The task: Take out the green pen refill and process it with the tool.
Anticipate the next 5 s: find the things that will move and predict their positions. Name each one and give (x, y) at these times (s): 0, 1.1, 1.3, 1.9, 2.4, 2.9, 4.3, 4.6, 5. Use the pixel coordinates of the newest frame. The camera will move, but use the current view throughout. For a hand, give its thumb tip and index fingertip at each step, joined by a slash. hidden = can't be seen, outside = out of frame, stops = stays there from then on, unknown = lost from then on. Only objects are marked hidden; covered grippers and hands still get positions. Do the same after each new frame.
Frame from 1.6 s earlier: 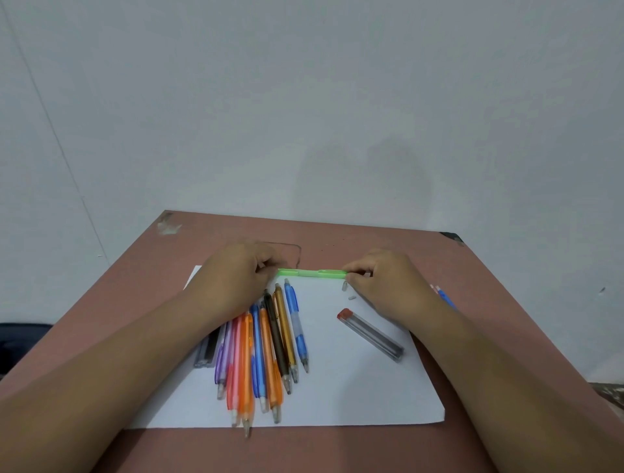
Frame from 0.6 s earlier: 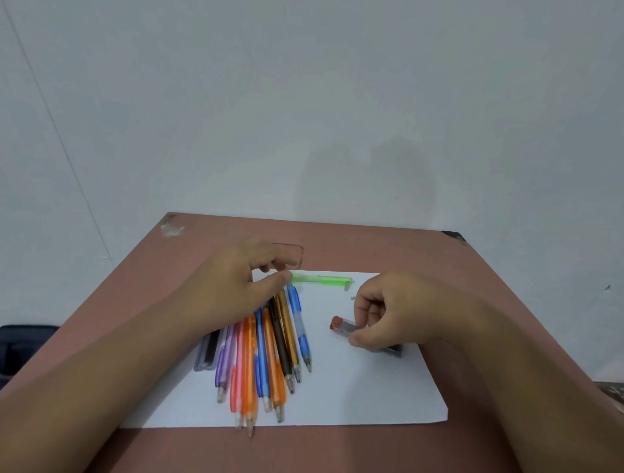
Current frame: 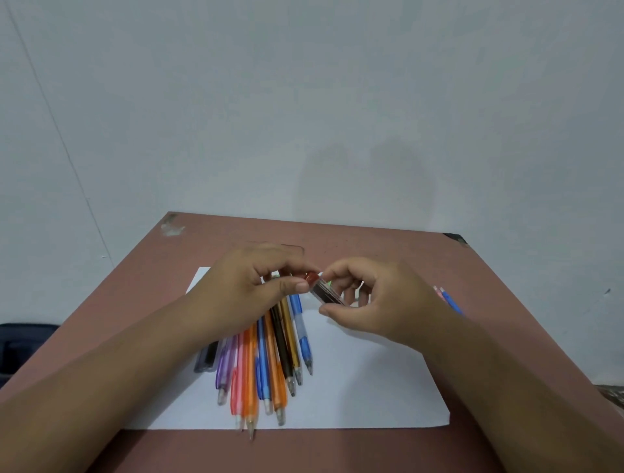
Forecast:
clear lead case with red cap: (331, 295) (333, 263) (334, 264) (341, 256) (340, 257) (339, 262) (342, 256) stops
left hand: (311, 281)/(324, 261) (297, 264)/(310, 255) (299, 267)/(311, 260) (294, 270)/(310, 265) (293, 274)/(308, 264) (294, 275)/(309, 263) (297, 281)/(310, 260) stops
right hand: (324, 308)/(321, 285) (338, 268)/(317, 245) (343, 269)/(318, 251) (357, 264)/(326, 227) (356, 266)/(326, 231) (352, 264)/(323, 240) (348, 260)/(327, 219) (350, 261)/(327, 219) (347, 261)/(335, 210)

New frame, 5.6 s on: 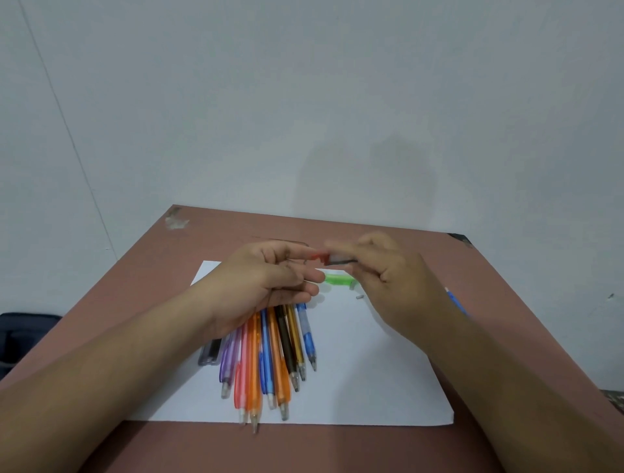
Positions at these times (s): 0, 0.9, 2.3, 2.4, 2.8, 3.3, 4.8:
clear lead case with red cap: (345, 257) (349, 253) (334, 264) (342, 257) (370, 247) (335, 254) (351, 248)
left hand: (302, 279)/(317, 257) (301, 276)/(319, 256) (306, 251)/(314, 262) (299, 237)/(311, 253) (295, 234)/(311, 253) (298, 230)/(328, 263) (299, 238)/(323, 261)
right hand: (354, 261)/(327, 228) (352, 259)/(330, 237) (335, 270)/(321, 248) (334, 264)/(329, 245) (360, 245)/(362, 240) (362, 252)/(336, 238) (364, 257)/(339, 218)

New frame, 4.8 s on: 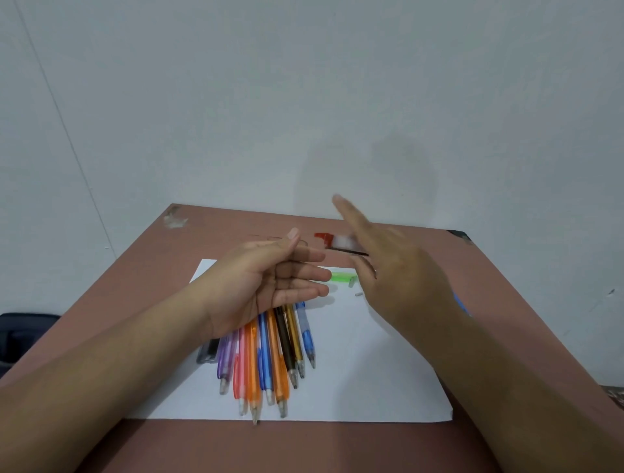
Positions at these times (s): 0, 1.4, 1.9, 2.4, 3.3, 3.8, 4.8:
clear lead case with red cap: (349, 245) (338, 253) (356, 249) (360, 250) (364, 251) (363, 249) (365, 327)
thin pencil lead: hidden (320, 258) (316, 245) (317, 243) (299, 232) (300, 235) (323, 261)
left hand: (297, 235)/(322, 259) (306, 256)/(311, 260) (286, 238)/(294, 245) (291, 232)/(295, 230) (275, 226)/(281, 231) (276, 227)/(282, 232) (304, 255)/(309, 252)
right hand: (363, 254)/(337, 215) (345, 265)/(329, 224) (358, 258)/(346, 217) (361, 257)/(347, 211) (351, 255)/(366, 203) (349, 261)/(360, 206) (340, 270)/(335, 253)

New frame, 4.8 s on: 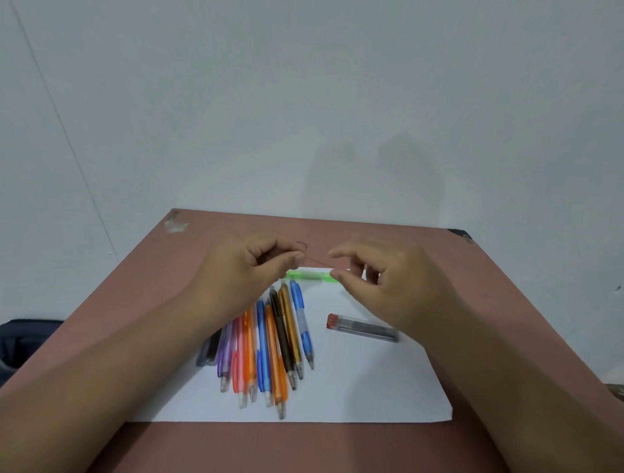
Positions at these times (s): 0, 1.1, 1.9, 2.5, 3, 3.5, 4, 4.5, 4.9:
green mechanical pencil: (313, 276) (318, 276) (313, 258) (304, 252) (304, 254) (306, 255) (307, 256) (303, 248) (304, 248)
thin pencil lead: (320, 262) (333, 255) (366, 230) (376, 215) (369, 220) (365, 225) hidden hidden hidden
tiny pencil eraser: (358, 295) (358, 295) (358, 295) (358, 295) (358, 295) (358, 295) (358, 295) (357, 294) (354, 269)
left hand: (301, 256)/(306, 253) (308, 267)/(310, 257) (293, 250)/(303, 251) (289, 250)/(308, 251) (291, 253)/(308, 253) (292, 255)/(309, 256) (293, 257)/(309, 256) (291, 252)/(306, 253) (291, 251)/(305, 252)
right hand: (337, 271)/(332, 254) (342, 257)/(337, 261) (368, 238)/(363, 237) (366, 230)/(359, 224) (360, 234)/(354, 226) (358, 236)/(352, 227) (348, 246)/(347, 226) (359, 283)/(351, 282) (355, 270)/(351, 278)

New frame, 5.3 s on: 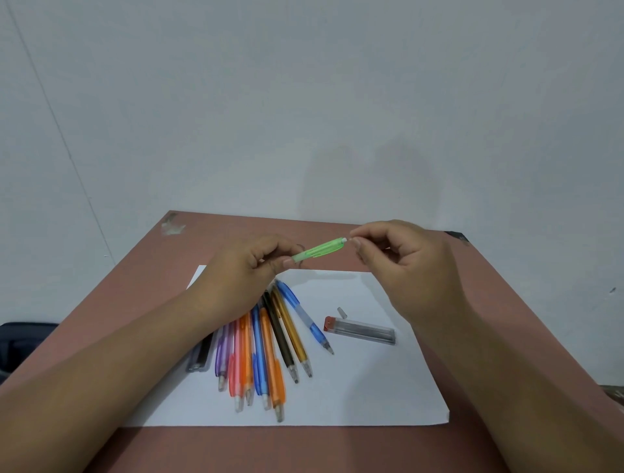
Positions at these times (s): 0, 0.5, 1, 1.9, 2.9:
small clear pencil cap: (342, 312) (342, 312) (342, 312) (344, 307) (353, 244)
right hand: (360, 240)/(352, 233) (359, 242)/(352, 241) (347, 257)/(345, 230) (349, 299)/(346, 306) (361, 247)/(355, 237)

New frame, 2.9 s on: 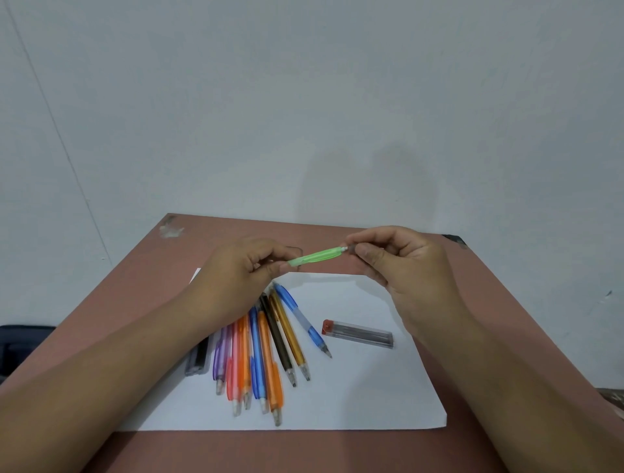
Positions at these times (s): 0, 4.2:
green mechanical pencil: (304, 259) (411, 250)
small clear pencil cap: (351, 248) (455, 220)
left hand: (287, 260)/(303, 253) (313, 254)/(358, 291)
right hand: (359, 250)/(353, 241) (446, 216)/(436, 248)

